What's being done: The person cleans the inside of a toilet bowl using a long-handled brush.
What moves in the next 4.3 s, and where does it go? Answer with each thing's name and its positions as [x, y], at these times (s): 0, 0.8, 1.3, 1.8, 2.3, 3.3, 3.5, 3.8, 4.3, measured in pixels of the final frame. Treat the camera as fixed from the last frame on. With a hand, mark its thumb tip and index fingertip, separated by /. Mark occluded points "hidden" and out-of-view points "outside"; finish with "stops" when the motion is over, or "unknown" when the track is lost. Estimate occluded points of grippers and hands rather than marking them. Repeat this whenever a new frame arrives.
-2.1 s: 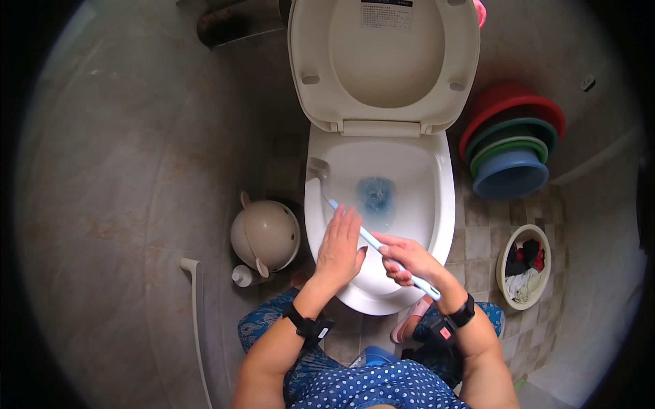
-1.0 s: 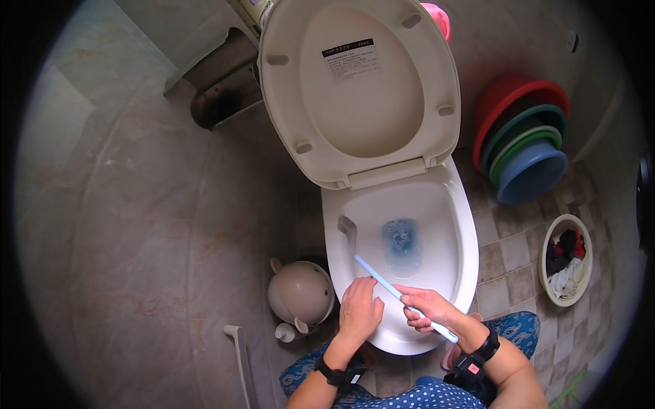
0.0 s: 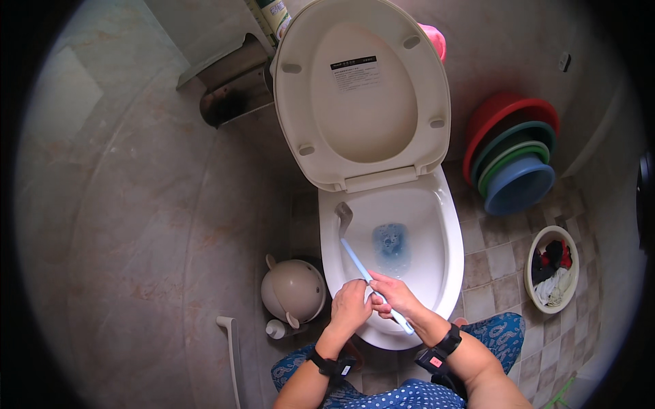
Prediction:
toilet brush with light blue handle: [362, 270] [426, 249] [395, 228] [406, 239] [408, 274] [472, 241] [473, 242] [458, 269] [473, 287]
left hand: [373, 296]/[366, 285] [387, 299]/[381, 288] [391, 301]/[386, 290] [393, 303]/[388, 292] [391, 302]/[384, 291] [383, 297]/[376, 288] [373, 291]/[366, 282] [354, 278]/[346, 271] [358, 280]/[350, 273]
right hand: [377, 287]/[368, 274] [442, 281]/[437, 262] [420, 258]/[411, 238] [427, 264]/[418, 249] [410, 270]/[399, 268] [477, 195]/[482, 214] [476, 193]/[483, 216] [463, 222]/[465, 241] [496, 244]/[497, 265]

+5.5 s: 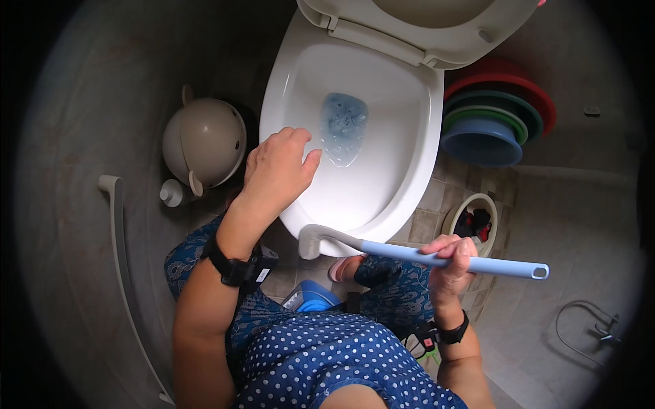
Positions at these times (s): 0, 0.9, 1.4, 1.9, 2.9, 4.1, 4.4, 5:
toilet brush with light blue handle: [414, 256] [408, 252] [418, 206] [393, 153] [421, 243] [430, 267] [443, 259] [360, 255]
right hand: [463, 243]/[443, 254] [467, 240]/[444, 252] [470, 190]/[445, 194] [380, 150]/[385, 145] [417, 255]/[417, 244] [432, 273]/[432, 265] [413, 260]/[425, 258] [330, 250]/[356, 252]

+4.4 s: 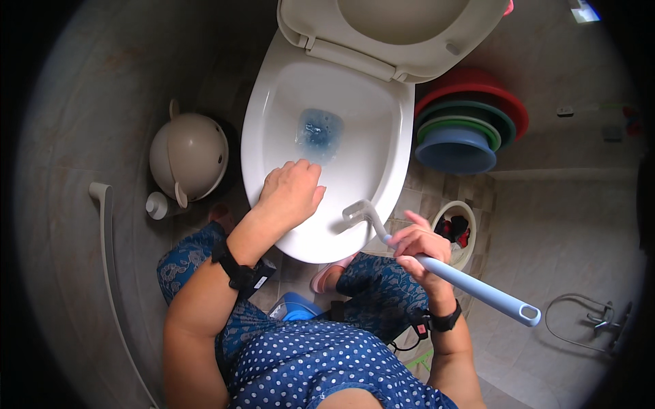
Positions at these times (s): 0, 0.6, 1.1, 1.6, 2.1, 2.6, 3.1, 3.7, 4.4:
toilet brush with light blue handle: [420, 258] [341, 260] [337, 251] [363, 234] [401, 242] [369, 213] [370, 220] [379, 198] [365, 251]
left hand: [318, 192]/[312, 178] [313, 186]/[308, 170] [304, 177]/[296, 163] [308, 184]/[298, 174] [313, 190]/[306, 176] [313, 187]/[304, 177] [309, 189]/[300, 180] [314, 193]/[307, 180] [307, 191]/[299, 179]
right hand: [391, 260]/[403, 258] [312, 257]/[337, 257] [319, 232]/[337, 243] [346, 204]/[360, 218] [374, 225]/[392, 241] [343, 209]/[361, 221] [350, 199]/[367, 213] [359, 172]/[375, 184] [335, 248]/[352, 259]

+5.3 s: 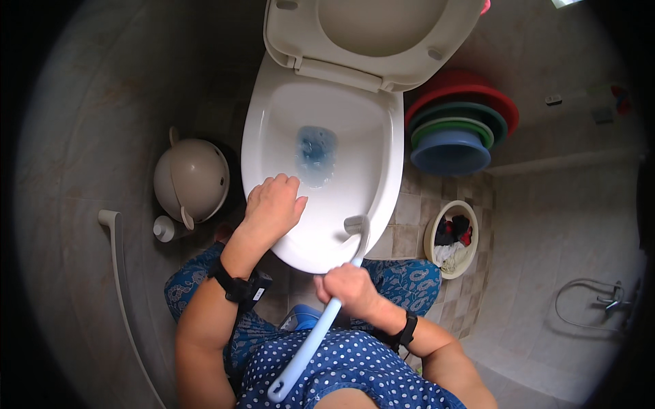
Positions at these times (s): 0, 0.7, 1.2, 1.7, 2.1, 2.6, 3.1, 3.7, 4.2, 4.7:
toilet brush with light blue handle: [342, 293] [347, 293] [369, 179] [380, 174] [416, 190] [386, 201] [382, 212] [366, 221] stops
left hand: [301, 200]/[293, 188] [306, 207]/[300, 192] [300, 176]/[293, 171] [301, 178]/[294, 174] [302, 178]/[295, 175] [299, 176]/[292, 173] [284, 166]/[280, 164] [274, 165]/[274, 166] [273, 165]/[273, 166] [270, 158]/[270, 160]
right hand: [321, 272]/[337, 284] [325, 275]/[344, 286] [347, 174]/[353, 177] [376, 169]/[371, 172] [403, 184]/[399, 194] [371, 198]/[367, 205] [357, 214]/[353, 221] [340, 219]/[333, 225] [346, 212]/[337, 218] [349, 210]/[339, 216]

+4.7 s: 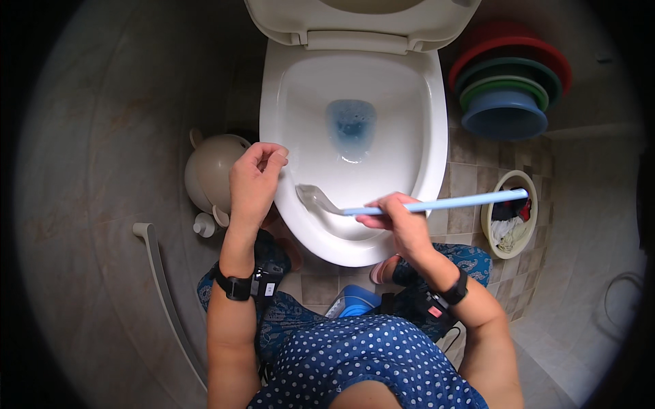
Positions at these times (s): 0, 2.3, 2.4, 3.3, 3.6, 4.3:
toilet brush with light blue handle: [399, 209] [380, 169] [382, 175] [387, 189] [413, 220] [405, 211]
left hand: [280, 151]/[283, 152] [262, 145]/[261, 169] [261, 145]/[260, 169] [273, 146]/[271, 168] [278, 150]/[276, 172] [290, 158]/[283, 175]
right hand: [378, 195]/[368, 202] [367, 159]/[353, 161] [366, 166]/[352, 168] [367, 185]/[356, 189] [392, 214]/[381, 221] [391, 208]/[379, 214]

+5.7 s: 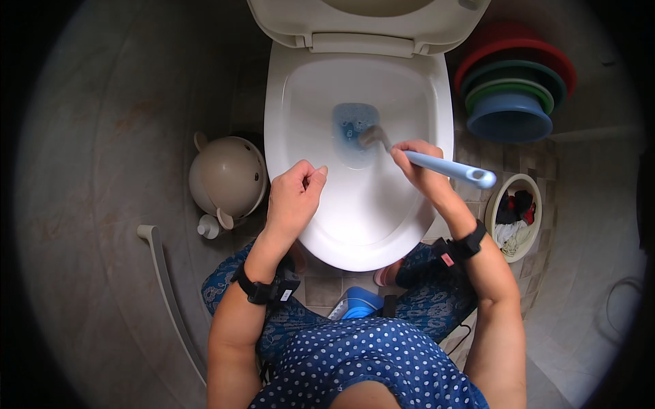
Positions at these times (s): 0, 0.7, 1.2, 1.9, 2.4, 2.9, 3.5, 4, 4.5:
toilet brush with light blue handle: [411, 156] [441, 206] [437, 187] [451, 178] [440, 188] [427, 188] [414, 141] [452, 161] [425, 167]
left hand: [327, 169]/[315, 185] [326, 169]/[313, 184] [329, 170]/[318, 183] [333, 175]/[321, 187] [335, 177]/[324, 189] [341, 181]/[330, 193] stops
right hand: [392, 149]/[396, 146] [424, 205]/[413, 211] [417, 196]/[412, 202] [430, 191]/[425, 200] [413, 201]/[408, 209] [410, 189]/[402, 196] [405, 143]/[402, 143] [428, 175]/[427, 183] [412, 176]/[413, 186]

